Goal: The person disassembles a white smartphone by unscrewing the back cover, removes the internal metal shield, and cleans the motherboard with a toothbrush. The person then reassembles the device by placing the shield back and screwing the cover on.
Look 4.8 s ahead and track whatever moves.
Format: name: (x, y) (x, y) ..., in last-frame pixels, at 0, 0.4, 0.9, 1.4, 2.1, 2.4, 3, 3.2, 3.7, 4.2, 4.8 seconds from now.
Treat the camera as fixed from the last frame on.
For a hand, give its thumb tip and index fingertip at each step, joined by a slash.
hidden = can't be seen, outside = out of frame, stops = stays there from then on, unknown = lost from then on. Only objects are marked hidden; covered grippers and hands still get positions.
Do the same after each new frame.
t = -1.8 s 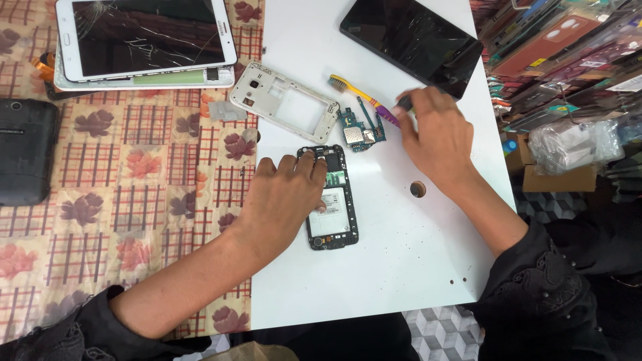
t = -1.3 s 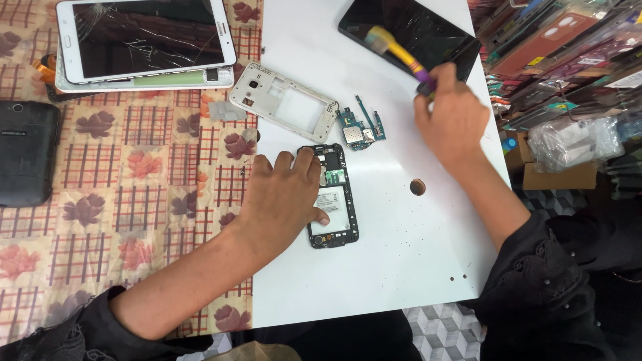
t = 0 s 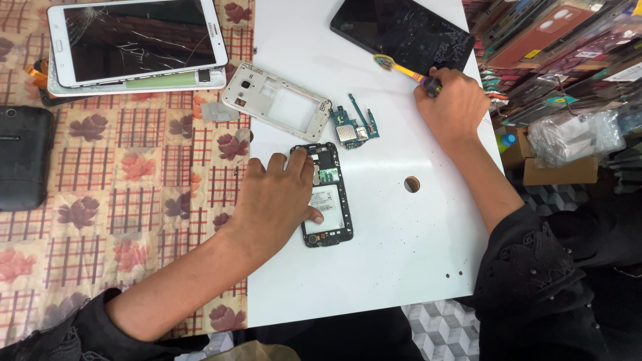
yellow and purple toothbrush: (423, 80) (422, 82) (418, 88) (452, 78) (427, 91) (421, 91) (385, 128) (376, 146) (368, 162) (450, 153) (520, 162)
black and green screwdriver: (432, 87) (431, 87) (429, 92) (462, 75) (436, 84) (430, 85) (402, 129) (403, 157) (402, 166) (465, 171) (434, 214)
left hand: (317, 220)/(291, 175) (316, 220)/(291, 176) (318, 220)/(294, 173) (318, 219)/(296, 174) (318, 219)/(295, 174) (317, 220)/(297, 174) (307, 227)/(300, 164) (308, 227)/(296, 160) (308, 231)/(300, 135) (356, 210)/(317, 114) (349, 233)/(345, 233)
right hand: (426, 87)/(434, 73) (426, 87)/(434, 74) (426, 90)/(430, 78) (434, 82)/(460, 64) (422, 85)/(437, 78) (420, 88)/(435, 80) (418, 135)/(398, 121) (410, 156)/(383, 139) (380, 174)/(359, 160) (413, 167)/(394, 163) (513, 170)/(491, 186)

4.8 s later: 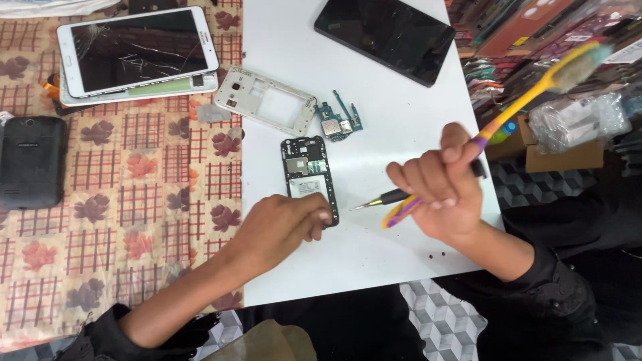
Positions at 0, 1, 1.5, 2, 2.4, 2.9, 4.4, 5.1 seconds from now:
yellow and purple toothbrush: (480, 140) (400, 170) (351, 166) (349, 166) (344, 170) (352, 160) (371, 176) (367, 162)
black and green screwdriver: (403, 194) (356, 267) (356, 262) (353, 273) stops
left hand: (331, 218)/(329, 218) (337, 279)/(330, 255) (336, 263)/(333, 245) (331, 266)/(331, 249) (330, 270)/(332, 252) stops
right hand: (472, 148)/(452, 164) (395, 182)/(389, 160) (355, 171)/(358, 164) (355, 178)/(353, 177) (352, 176)/(351, 172) (355, 172)/(358, 171) (375, 176)/(374, 171) (369, 175)/(369, 168)

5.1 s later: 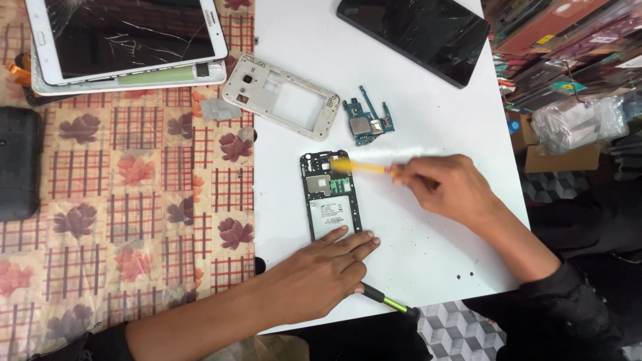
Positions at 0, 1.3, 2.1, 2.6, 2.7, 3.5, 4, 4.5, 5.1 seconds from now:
yellow and purple toothbrush: (393, 170) (367, 183) (408, 164) (396, 187) (390, 215) (392, 225) (397, 228) (415, 212) (404, 166)
black and green screwdriver: (379, 296) (381, 296) (323, 147) (321, 171) stops
left hand: (354, 292)/(358, 269) (358, 290)/(360, 270) (299, 193)/(308, 156) (327, 229)/(328, 181) (338, 256)/(327, 180) (331, 272)/(325, 176) stops
right hand: (395, 184)/(395, 177) (374, 191)/(377, 187) (416, 170)/(420, 165) (402, 196)/(403, 191) (397, 213)/(397, 211) (401, 224)/(400, 222) (411, 236)/(407, 227) (423, 218)/(419, 209) (410, 182)/(409, 173)

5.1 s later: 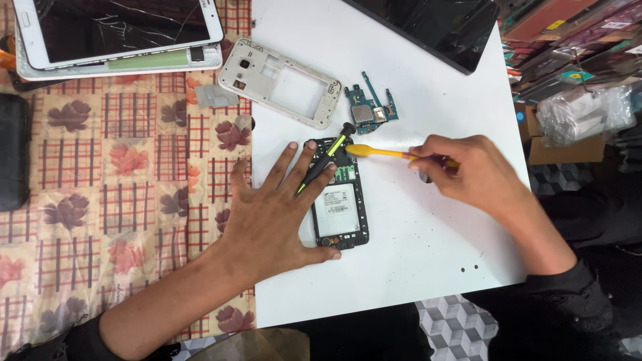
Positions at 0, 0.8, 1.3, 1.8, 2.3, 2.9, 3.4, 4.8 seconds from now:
yellow and purple toothbrush: (409, 155) (434, 141) (397, 115) (394, 170) (366, 196) (364, 197) (366, 202) (357, 204)
black and green screwdriver: (324, 160) (324, 159) (324, 161) (331, 163) (333, 158) (322, 158) (322, 159) (330, 149)
opened smartphone body: (337, 194) (338, 193) (338, 195) (338, 215) (335, 208) stops
motherboard with metal shield: (368, 112) (368, 112) (368, 112) (353, 154) (335, 182) (330, 186) (328, 181) (325, 183)
left hand: (336, 260)/(330, 169) (338, 263)/(330, 165) (336, 270)/(328, 163) (321, 217)/(319, 153) (293, 190)/(316, 149) (301, 177)/(308, 135) (301, 179)/(308, 139) (303, 176)/(322, 140)
right hand: (416, 172)/(415, 162) (418, 152)/(427, 140) (386, 145)/(386, 98) (378, 180)/(378, 157) (365, 206)/(350, 191) (373, 194)/(352, 189) (370, 195)/(352, 186) (368, 199)/(342, 186)

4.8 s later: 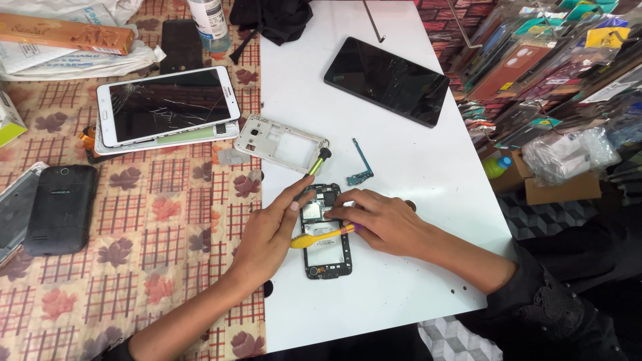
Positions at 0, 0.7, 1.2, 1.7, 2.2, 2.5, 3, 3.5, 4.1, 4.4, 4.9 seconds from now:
yellow and purple toothbrush: (347, 230) (378, 176) (371, 185) (346, 264) (345, 265) (353, 278) (367, 303) (364, 297) (359, 294) (357, 292) (353, 290)
black and green screwdriver: (311, 174) (324, 192) (303, 162) (219, 147) (244, 157) stops
narrow L-shaped circuit board: (364, 164) (364, 162) (359, 193) (335, 261) (335, 258) (347, 240) (346, 253) (346, 249) (345, 247) stops
left hand: (297, 201)/(311, 175) (308, 217)/(319, 188) (275, 204)/(299, 163) (211, 187)/(221, 153) (287, 213)/(297, 177) (300, 252)/(321, 212) stops
right hand: (357, 226)/(333, 215) (371, 189)/(368, 176) (368, 201)/(373, 187) (350, 269)/(348, 255) (355, 266)/(344, 251) (355, 277)/(345, 259) (352, 288)/(344, 279) (349, 282)/(341, 274) (350, 283)/(340, 273) (348, 284)/(342, 273) (347, 282)/(333, 275)

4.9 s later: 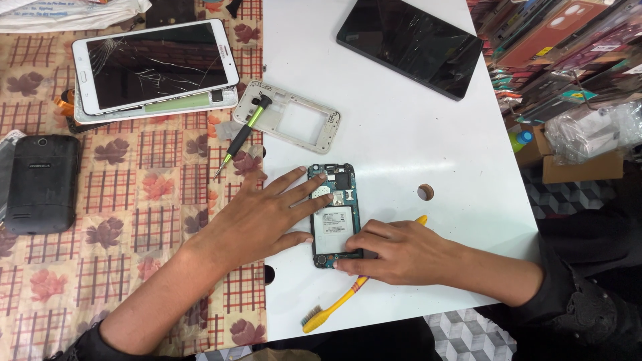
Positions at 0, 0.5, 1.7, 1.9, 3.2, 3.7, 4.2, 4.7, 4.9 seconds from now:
yellow and purple toothbrush: (361, 281) (362, 283) (377, 232) (379, 242) (393, 212) (374, 212) (385, 160) (384, 139) (383, 137)
opened smartphone body: (335, 216) (334, 217) (334, 218) (334, 219) (335, 218) (337, 246) (339, 247) (338, 248) (335, 239)
motherboard with metal shield: (332, 194) (331, 195) (328, 195) (328, 195) (328, 195) (327, 219) (330, 225) (329, 225) (325, 218)
narrow L-shaped circuit board: (356, 230) (355, 231) (357, 235) (357, 241) (360, 246) (365, 269) (369, 269) (368, 269) (365, 258)
left hand: (309, 241)/(329, 198) (313, 242)/(326, 203) (313, 265)/(324, 254) (324, 264)/(323, 256) (330, 265)/(323, 257) (339, 299)/(325, 293) (347, 301)/(322, 301) (346, 300)/(321, 298) (344, 290)/(320, 286)
right hand: (355, 272)/(340, 265) (353, 276)/(342, 267) (380, 217)/(362, 202) (378, 223)/(361, 213) (391, 196)/(371, 187) (373, 204)/(355, 189) (383, 180)/(379, 141) (394, 160)/(385, 136) (381, 177)/(369, 162)

